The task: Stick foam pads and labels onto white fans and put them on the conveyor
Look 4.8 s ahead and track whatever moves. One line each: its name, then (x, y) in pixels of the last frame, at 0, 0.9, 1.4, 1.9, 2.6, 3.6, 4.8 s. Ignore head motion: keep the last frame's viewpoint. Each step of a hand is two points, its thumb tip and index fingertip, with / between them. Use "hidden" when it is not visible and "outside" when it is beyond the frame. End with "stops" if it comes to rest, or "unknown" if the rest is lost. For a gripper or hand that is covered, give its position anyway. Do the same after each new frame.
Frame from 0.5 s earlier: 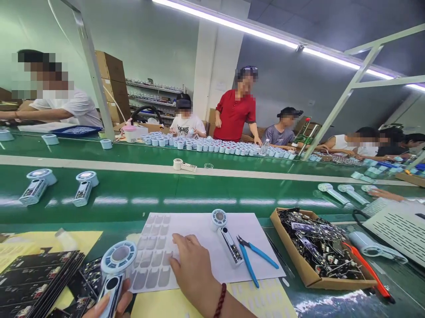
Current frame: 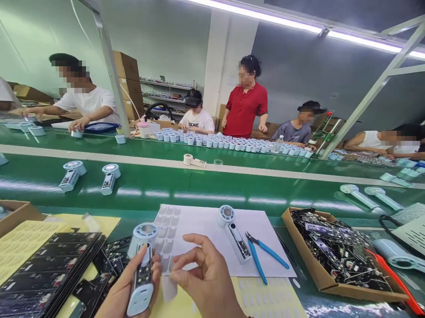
pale blue-white handheld fan: (142, 268) (151, 276) (159, 282) (143, 288) (121, 295) (154, 269) (183, 188)
pale blue-white handheld fan: (110, 178) (110, 178) (110, 178) (110, 178) (110, 178) (110, 178) (149, 177)
left hand: (149, 260)/(152, 251) (157, 251)/(159, 253) (165, 264)/(164, 254) unknown
right hand: (168, 277)/(180, 241) (159, 298)/(170, 262) (158, 295)/(177, 241) (203, 310)/(195, 313) (152, 311)/(148, 311) (151, 303)/(158, 304) unknown

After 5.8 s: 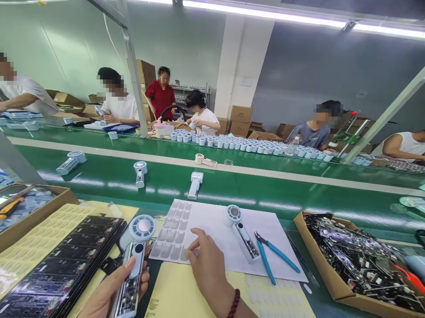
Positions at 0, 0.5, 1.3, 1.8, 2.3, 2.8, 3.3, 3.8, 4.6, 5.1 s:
pale blue-white handheld fan: (133, 263) (136, 271) (133, 266) (119, 264) (134, 271) (156, 249) (167, 238) (176, 201) (193, 179) (193, 179)
pale blue-white handheld fan: (140, 173) (140, 173) (140, 173) (140, 173) (140, 173) (140, 173) (140, 173) (140, 173) (171, 173) (156, 203)
left hand: (137, 262)/(142, 250) (149, 250)/(146, 249) (146, 248)/(147, 247) (133, 260)/(139, 248) (158, 265)/(158, 254) (158, 237)/(165, 237) (168, 229)/(170, 230) (181, 209)/(183, 202) (176, 172)/(170, 171) (155, 195)/(166, 197)
right hand: (195, 256)/(189, 235) (146, 295)/(160, 259) (143, 289)/(156, 259) (159, 277)/(165, 270) (163, 307)/(161, 304) (158, 280)/(162, 281) (165, 267)/(169, 269) (197, 214)/(195, 207) (195, 212)/(191, 195) (190, 208)/(192, 196)

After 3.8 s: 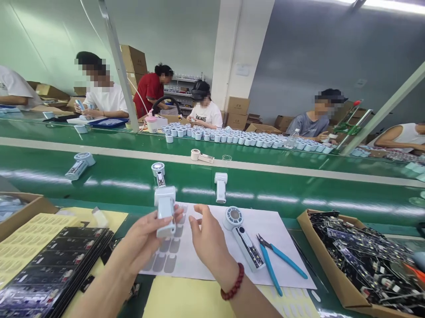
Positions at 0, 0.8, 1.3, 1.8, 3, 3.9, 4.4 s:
pale blue-white handheld fan: (165, 211) (186, 182) stops
pale blue-white handheld fan: (159, 174) (164, 172) (142, 213) (125, 294) (107, 302) (138, 289) hidden
left hand: (175, 215)/(177, 206) (170, 171)/(163, 170) (142, 202)/(156, 203) (144, 259)/(141, 261) (129, 275)/(129, 270) (155, 263)/(159, 257) unknown
right hand: (193, 219)/(191, 210) (192, 214)/(186, 196) (186, 211)/(187, 197) outside/(154, 276) (146, 298)/(160, 268) outside (163, 288)/(163, 295)

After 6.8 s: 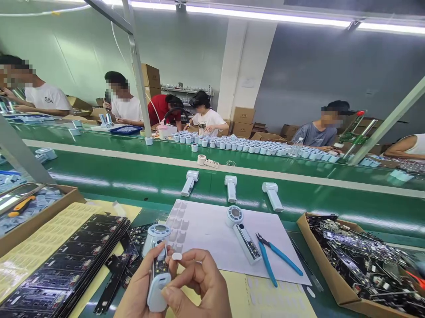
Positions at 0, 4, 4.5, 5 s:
pale blue-white handheld fan: (158, 267) hidden hidden (208, 260)
right hand: (164, 296)/(181, 265) (249, 286)/(248, 292) (247, 276)/(246, 283) (226, 290)/(229, 290)

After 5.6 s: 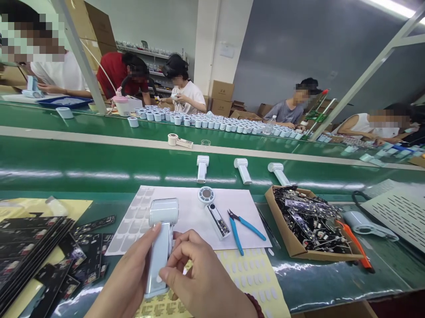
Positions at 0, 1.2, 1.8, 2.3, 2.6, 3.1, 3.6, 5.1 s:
pale blue-white handheld fan: (161, 245) (161, 161) (162, 163) (163, 167) stops
pale blue-white handheld fan: (214, 212) (214, 212) (173, 169) (152, 223) (138, 258) (137, 257) (139, 257) (145, 257)
left hand: (159, 226)/(169, 224) (174, 157)/(173, 158) (171, 165)/(169, 147) unknown
right hand: (161, 277)/(167, 275) (148, 227)/(147, 199) (150, 215)/(148, 201) (146, 261)/(167, 232) (132, 301)/(164, 260) (136, 294)/(160, 259) (136, 293)/(163, 260) (131, 309)/(161, 257)

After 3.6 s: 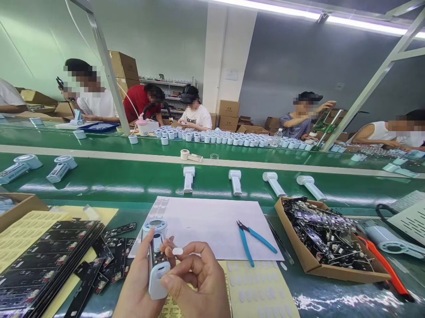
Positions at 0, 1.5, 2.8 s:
pale blue-white handheld fan: (158, 258) (163, 258) (183, 262)
left hand: (160, 235)/(164, 238) (162, 241)/(172, 239) (204, 250)/(201, 253)
right hand: (160, 281)/(180, 258) (155, 296)/(178, 254) (206, 284)/(211, 287)

